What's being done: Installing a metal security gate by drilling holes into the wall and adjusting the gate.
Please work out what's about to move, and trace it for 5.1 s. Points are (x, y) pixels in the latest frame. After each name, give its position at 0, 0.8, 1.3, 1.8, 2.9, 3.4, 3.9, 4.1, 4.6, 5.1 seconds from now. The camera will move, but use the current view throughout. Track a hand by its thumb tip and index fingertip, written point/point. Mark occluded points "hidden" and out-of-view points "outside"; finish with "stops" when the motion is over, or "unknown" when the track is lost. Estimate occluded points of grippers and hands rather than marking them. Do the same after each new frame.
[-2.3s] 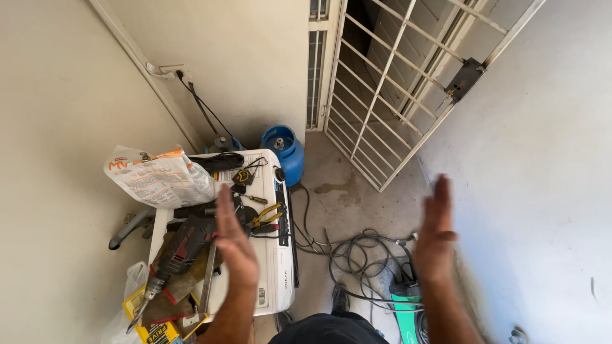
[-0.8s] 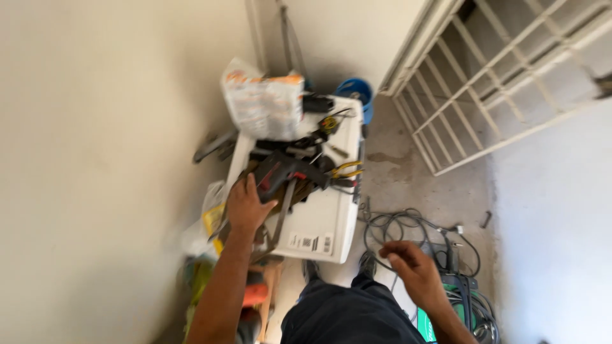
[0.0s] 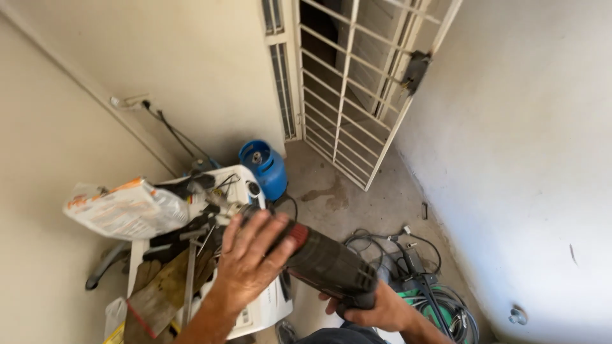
dark gray and red power drill: (320, 263) (408, 211) hidden hidden (490, 152) (428, 68) (401, 33) (399, 31) (403, 12) (393, 1)
white barred metal security gate: (356, 86) (356, 86) (356, 86) (345, 68) (238, 90) (238, 90) (238, 90) (238, 90) (238, 90) hidden
left hand: (295, 246)/(286, 239) (402, 153)/(412, 160) (421, 48)/(435, 50) (416, 45)/(425, 25) (388, 115)/(387, 111) (421, 45)/(432, 52) outside/(408, 1) outside outside outside
right hand: (345, 313)/(326, 288) (409, 259)/(426, 222) unknown

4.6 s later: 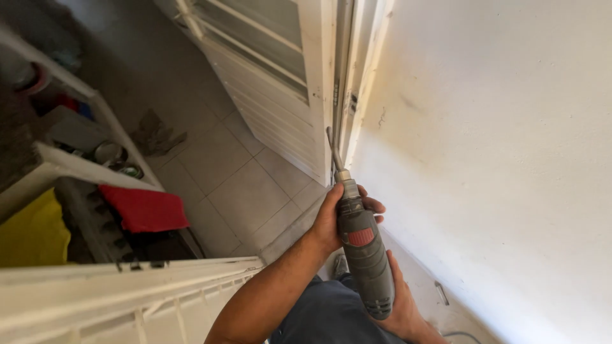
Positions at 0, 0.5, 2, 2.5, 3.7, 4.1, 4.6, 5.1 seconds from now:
dark gray and red power drill: (363, 248) (325, 194) (305, 122) (310, 107) (328, 98) (332, 98) (340, 95) (345, 92)
left hand: (341, 185)/(365, 194) (334, 139)/(343, 160) (308, 86)/(337, 110) (310, 79)/(342, 93) (322, 72)/(349, 77) (323, 74)/(351, 81) (329, 73)/(355, 78) (329, 70)/(357, 73)
right hand: (364, 305)/(393, 251) (298, 237)/(345, 220) (268, 163)/(325, 134) (275, 145)/(333, 113) (315, 141)/(355, 89) (318, 140)/(356, 86) (327, 136)/(367, 83) (337, 135)/(373, 79)

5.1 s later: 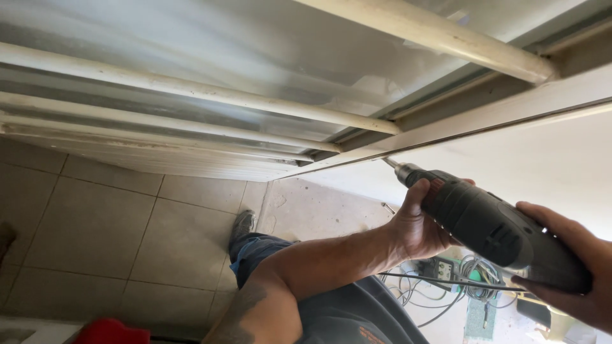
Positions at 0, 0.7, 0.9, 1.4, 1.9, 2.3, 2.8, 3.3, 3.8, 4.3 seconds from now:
dark gray and red power drill: (483, 222) (462, 238) (458, 252) (465, 228) (449, 219) (468, 228) (456, 218) (467, 213) (475, 201) (481, 210)
left hand: (426, 185)/(472, 185) (429, 196)/(459, 199) (429, 206)/(459, 208) (425, 197)/(466, 192) (411, 188)/(458, 181) (427, 199)/(466, 193) (410, 183)/(458, 182) (413, 185)/(464, 182) (421, 176)/(464, 178) (424, 184)/(465, 183)
right hand: (517, 286)/(526, 207) (481, 303)/(494, 232) (477, 315)/(492, 246) (493, 291)/(504, 216) (481, 283)/(485, 205) (499, 291)/(514, 219) (486, 278)/(492, 200) (501, 276)/(506, 196) (513, 260)/(515, 184) (515, 270)/(521, 195)

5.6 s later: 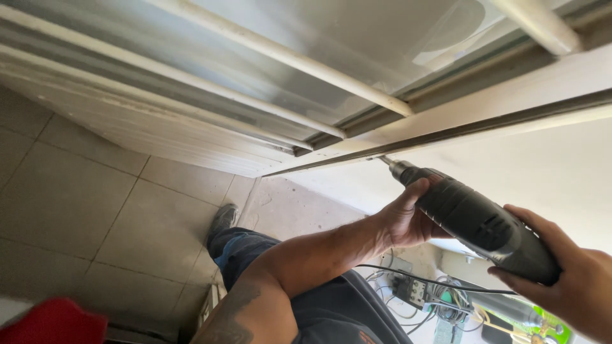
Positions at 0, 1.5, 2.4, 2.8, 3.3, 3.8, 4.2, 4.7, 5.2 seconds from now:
dark gray and red power drill: (469, 215) (391, 217) (424, 248) (404, 275) (381, 254) (389, 239) (391, 235) (410, 227) (415, 229)
left hand: (426, 186)/(458, 191) (367, 180)/(410, 198) (409, 210)/(440, 225) (405, 244)/(422, 251) (380, 217)/(403, 235) (375, 209)/(411, 229) (361, 201)/(406, 219) (376, 194)/(414, 195) (391, 199)/(419, 198)
right hand: (495, 276)/(513, 209) (412, 273)/(409, 221) (446, 343)/(439, 260) outside/(423, 300) (375, 318)/(393, 272) (407, 307)/(407, 252) (440, 303)/(411, 238) (467, 286)/(432, 222) (461, 293)/(438, 229)

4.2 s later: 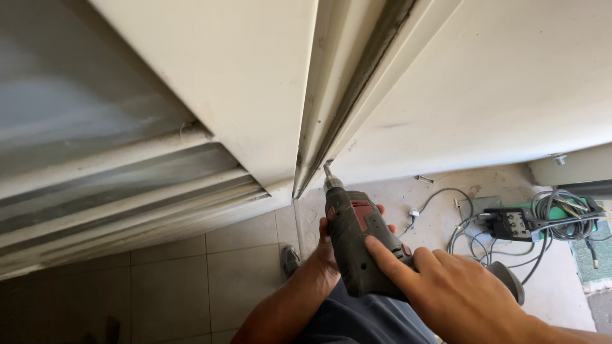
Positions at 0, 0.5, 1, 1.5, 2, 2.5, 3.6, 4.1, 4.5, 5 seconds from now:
dark gray and red power drill: (361, 241) (368, 229) (379, 225) (405, 227) (364, 239) (357, 234) (400, 227) (368, 245) (349, 231) (369, 223)
left hand: (322, 223)/(382, 209) (326, 213)/(370, 189) (340, 211)/(379, 187) (378, 204)/(398, 200) (331, 220)/(372, 199) (320, 217)/(363, 191) (365, 208)/(396, 183) (332, 222)/(377, 199) (313, 215)/(357, 188) (327, 211)/(370, 180)
right hand: (434, 288)/(372, 240) (442, 266)/(379, 218) (453, 268)/(400, 215) (446, 278)/(435, 220) (408, 300)/(389, 243) (415, 280)/(373, 231) (470, 273)/(431, 220) (422, 305)/(389, 248) (405, 270)/(368, 229) (428, 266)/(387, 215)

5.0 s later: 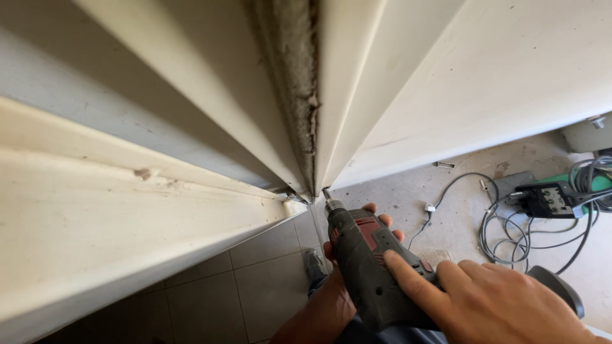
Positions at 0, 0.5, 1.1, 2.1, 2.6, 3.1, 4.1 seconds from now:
dark gray and red power drill: (373, 263) (391, 258) (412, 257) (349, 279) (368, 270) (389, 262) (410, 259)
left hand: (328, 251)/(371, 210) (344, 243)/(385, 201) (369, 243)/(401, 208) (310, 256)/(360, 233) (323, 251)/(368, 225) (338, 243)/(386, 218) (374, 241)/(408, 231)
right hand: (441, 313)/(390, 256) (464, 311)/(415, 238) (470, 304)/(444, 242) (410, 320)/(366, 283) (437, 312)/(390, 264) (453, 321)/(413, 248) (456, 303)/(446, 251)

